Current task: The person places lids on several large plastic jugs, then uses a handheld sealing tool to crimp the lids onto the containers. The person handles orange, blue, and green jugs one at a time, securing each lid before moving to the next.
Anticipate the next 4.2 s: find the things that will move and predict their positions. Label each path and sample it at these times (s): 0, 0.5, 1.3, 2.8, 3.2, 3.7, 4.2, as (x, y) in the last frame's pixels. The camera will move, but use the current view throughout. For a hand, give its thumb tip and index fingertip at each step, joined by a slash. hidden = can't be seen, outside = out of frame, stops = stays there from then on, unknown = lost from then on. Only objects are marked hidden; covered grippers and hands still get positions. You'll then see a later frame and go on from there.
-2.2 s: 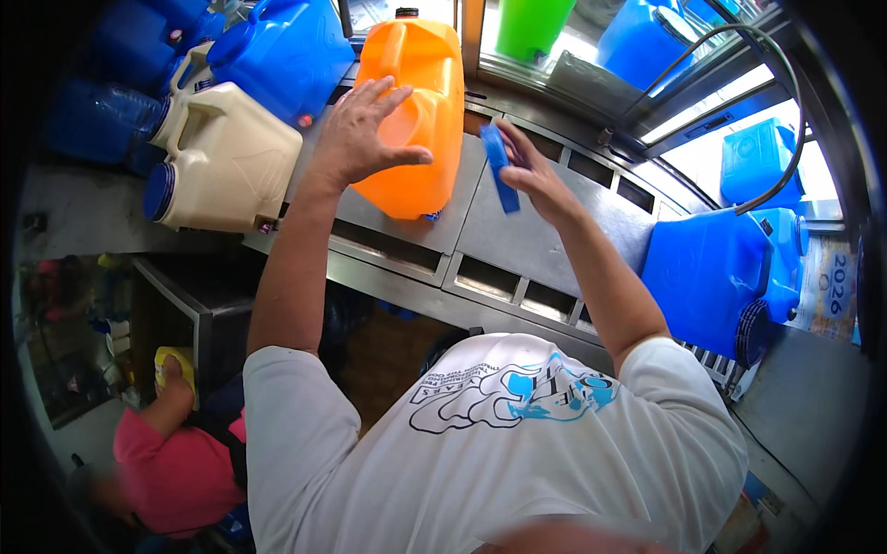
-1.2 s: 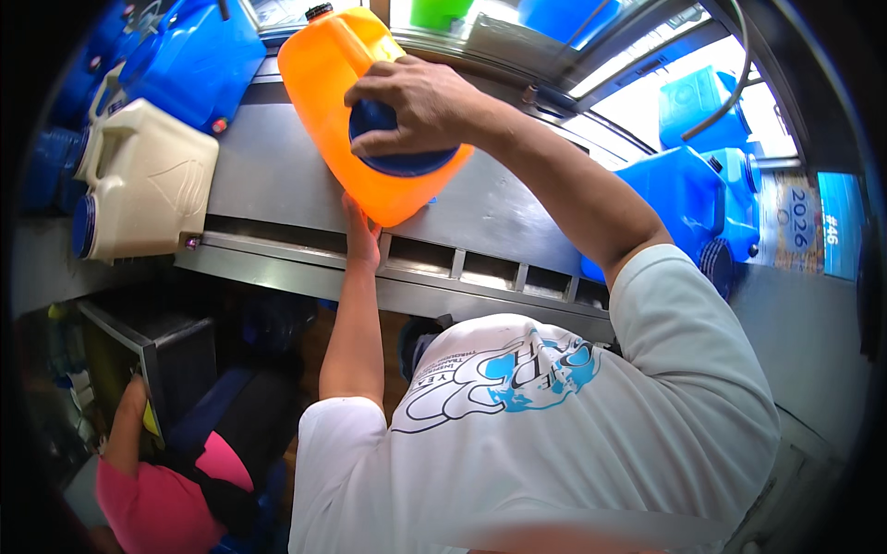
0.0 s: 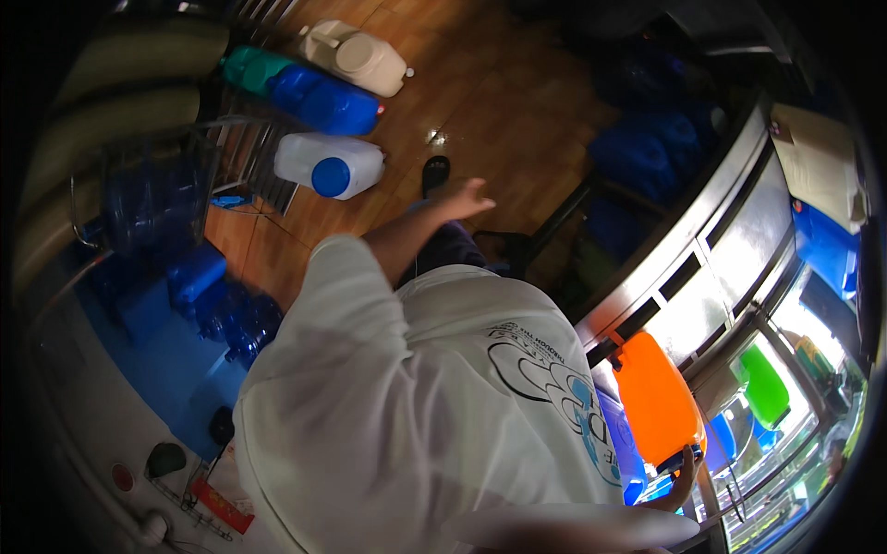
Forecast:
teal plastic jug: (255, 71) (255, 71) (256, 69) outside (752, 293) (786, 291) (787, 301)
teal round lid: hidden (261, 76) (261, 76) (480, 41) (718, 353) (788, 344) (730, 349)
left hand: (490, 205)/(475, 181) (318, 146)/(311, 150) (258, 71)/(243, 83) outside (784, 300)/(776, 287) (810, 319)/(802, 308) (810, 333)/(805, 315)
right hand: (687, 448)/(695, 454) (706, 383)/(738, 363) (594, 208)/(606, 182) (566, 231)/(616, 189) (706, 368)/(732, 371) (772, 329)/(800, 328) (732, 364)/(734, 365)

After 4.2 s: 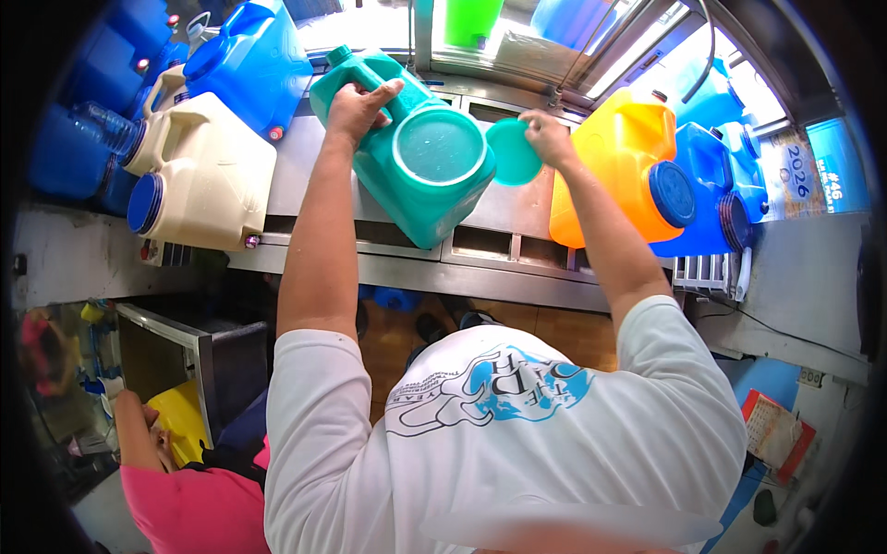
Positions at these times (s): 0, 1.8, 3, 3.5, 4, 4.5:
blue round lid: (672, 194) (672, 194) (672, 194) (655, 180) (648, 176) (644, 176)
teal plastic jug: (405, 145) (374, 93) (394, 111) stops
teal round lid: (511, 151) (480, 188) stops
left hand: (401, 82)/(384, 93) (375, 45)/(370, 49) (617, 212)/(622, 152) (632, 195)/(623, 144) (632, 200)/(617, 151) (636, 208)/(619, 151)
right hand: (522, 129)/(518, 118) (425, 62)/(425, 69) (599, 341)/(604, 331) (682, 339)/(682, 336) (684, 321)/(681, 319) (683, 315)/(680, 313)

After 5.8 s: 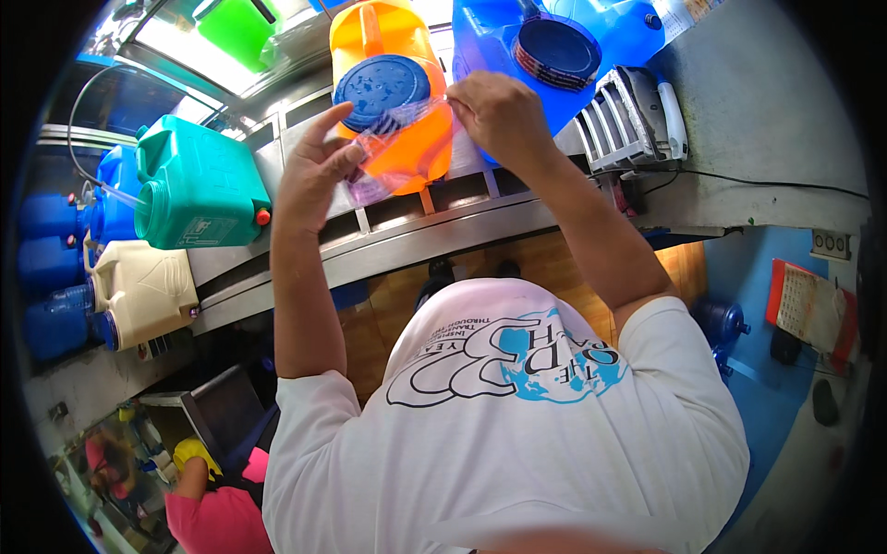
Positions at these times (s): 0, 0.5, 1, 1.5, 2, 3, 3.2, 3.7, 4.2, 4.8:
clear printed plastic seal band: (398, 150) (388, 118) (386, 107) (389, 110) (398, 123) (385, 120) (387, 126) (399, 115) stops
white heat sealing gun with blue tip: (672, 120) (672, 120) (672, 120) (672, 120) (672, 120) (672, 120) (672, 120) (670, 110) (653, 117) (642, 79)
left hand: (365, 149)/(356, 110) (350, 69)/(346, 87) (350, 66)/(347, 75) (363, 85)/(347, 62) (350, 129)/(349, 103) (385, 149)/(332, 67) (389, 149)/(329, 72) (409, 127)/(377, 34) (584, 58)/(545, 11) (578, 76)/(564, 25)
right hand: (452, 108)/(455, 102) (420, 52)/(429, 50) (410, 47)/(419, 44) (422, 75)/(434, 53) (447, 108)/(448, 82) (420, 98)/(434, 62) (417, 113)/(435, 68) (660, 114)/(674, 103) (658, 140)/(673, 129) (697, 136)/(677, 98)

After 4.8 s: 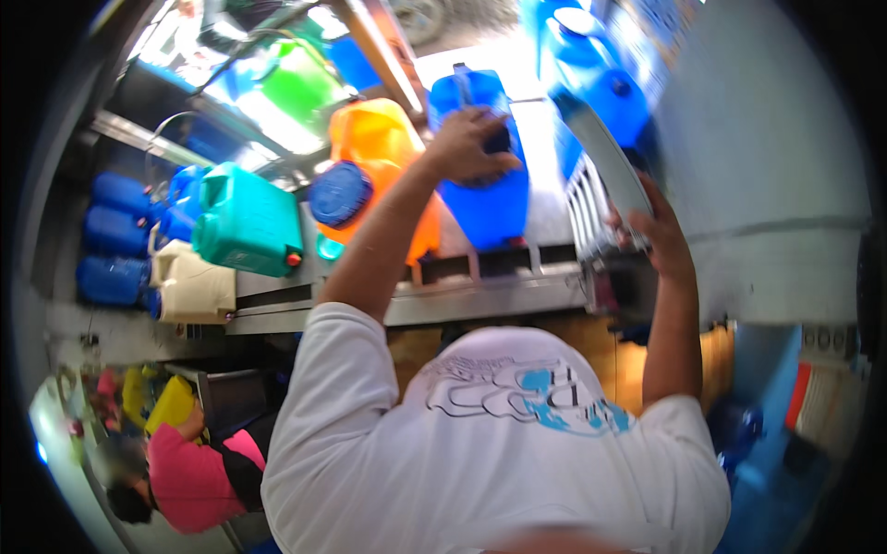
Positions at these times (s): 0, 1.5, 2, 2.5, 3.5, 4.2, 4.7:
white heat sealing gun with blue tip: (604, 159) (595, 219) (605, 220) (610, 218) (594, 205) (590, 207) (583, 201)
left hand: (513, 168)/(507, 115) (493, 174)/(487, 112) (502, 169)/(505, 99) (488, 128)/(452, 121) (499, 185)/(508, 117) (495, 181)/(506, 123) (493, 173)/(500, 118)
right hand: (635, 219)/(625, 176) (627, 251)/(604, 216) (633, 254)/(612, 220) (637, 251)/(619, 217) (635, 244)/(606, 208) (628, 238)/(602, 207) (618, 241)/(601, 204)

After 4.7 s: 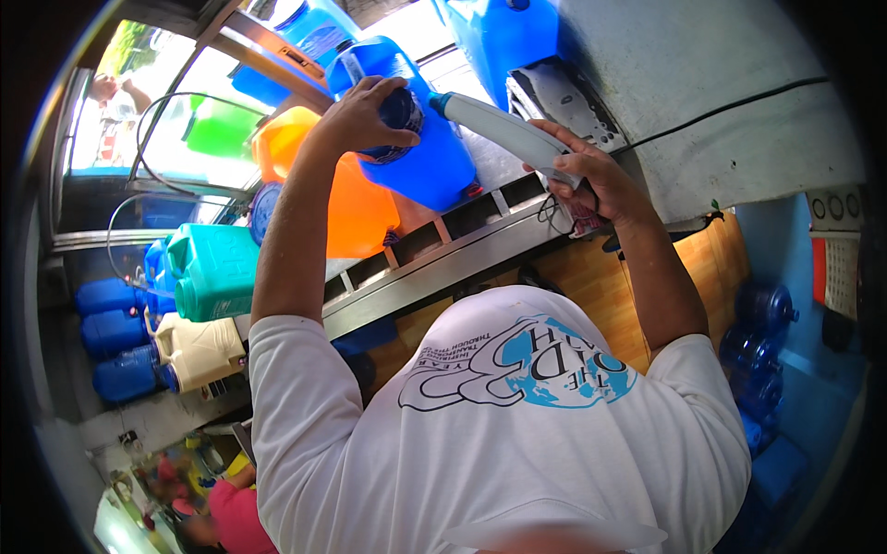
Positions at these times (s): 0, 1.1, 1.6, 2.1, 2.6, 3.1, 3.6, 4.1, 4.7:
white heat sealing gun with blue tip: (507, 134) (521, 145) (515, 142) (514, 142) (508, 133) (490, 90) (472, 72) (460, 63) (500, 102)
left hand: (415, 140)/(405, 83) (418, 146)/(410, 86) (416, 147)/(408, 87) (413, 146)/(408, 87) (416, 146)/(409, 84) (423, 143)/(394, 63) (430, 145)/(384, 63) (406, 160)/(321, 103) (435, 162)/(332, 132)
right hand: (564, 163)/(538, 130) (578, 182)/(548, 142) (566, 175)/(540, 135) (567, 178)/(539, 136) (568, 166)/(534, 123) (538, 111)/(513, 76) (507, 87)/(487, 53) (491, 77)/(475, 41) (545, 123)/(526, 79)

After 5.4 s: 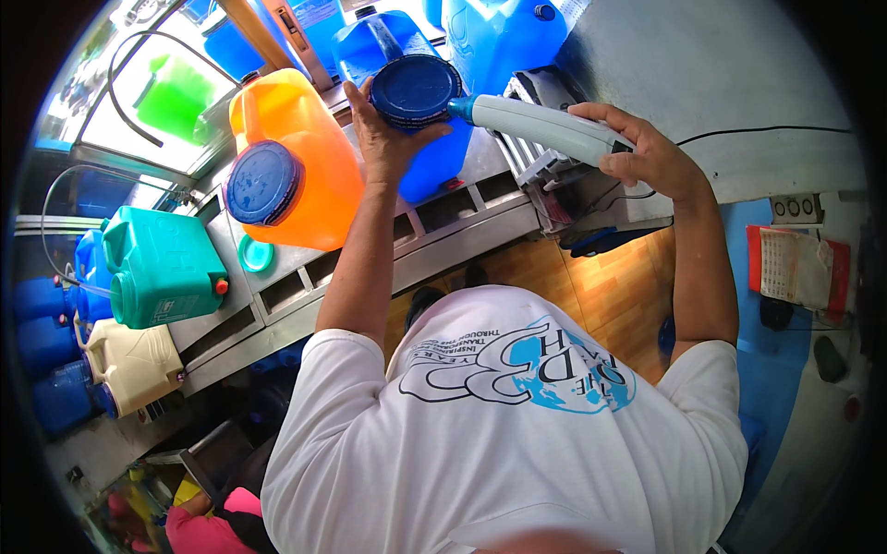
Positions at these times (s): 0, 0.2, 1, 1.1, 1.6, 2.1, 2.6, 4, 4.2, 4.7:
white heat sealing gun with blue tip: (543, 127) (531, 132) (498, 130) (493, 129) (445, 72) (448, 84) (530, 166) (513, 166) (526, 150) (503, 186)
left hand: (444, 131)/(342, 87) (448, 132)/(342, 86) (416, 123)/(363, 74) (416, 123)/(361, 73) (454, 135)/(363, 67) (447, 130)/(359, 70) (346, 70)/(350, 65) (356, 97)/(346, 90) (361, 96)/(352, 77) (379, 83)/(364, 62)
right hand: (604, 165)/(571, 113) (593, 171)/(562, 117) (564, 178)/(535, 111) (557, 175)/(527, 107) (491, 94)/(473, 47) (507, 108)/(482, 55) (572, 205)/(558, 165) (559, 213)/(539, 169) (565, 208)/(555, 162) (529, 242)/(530, 195)

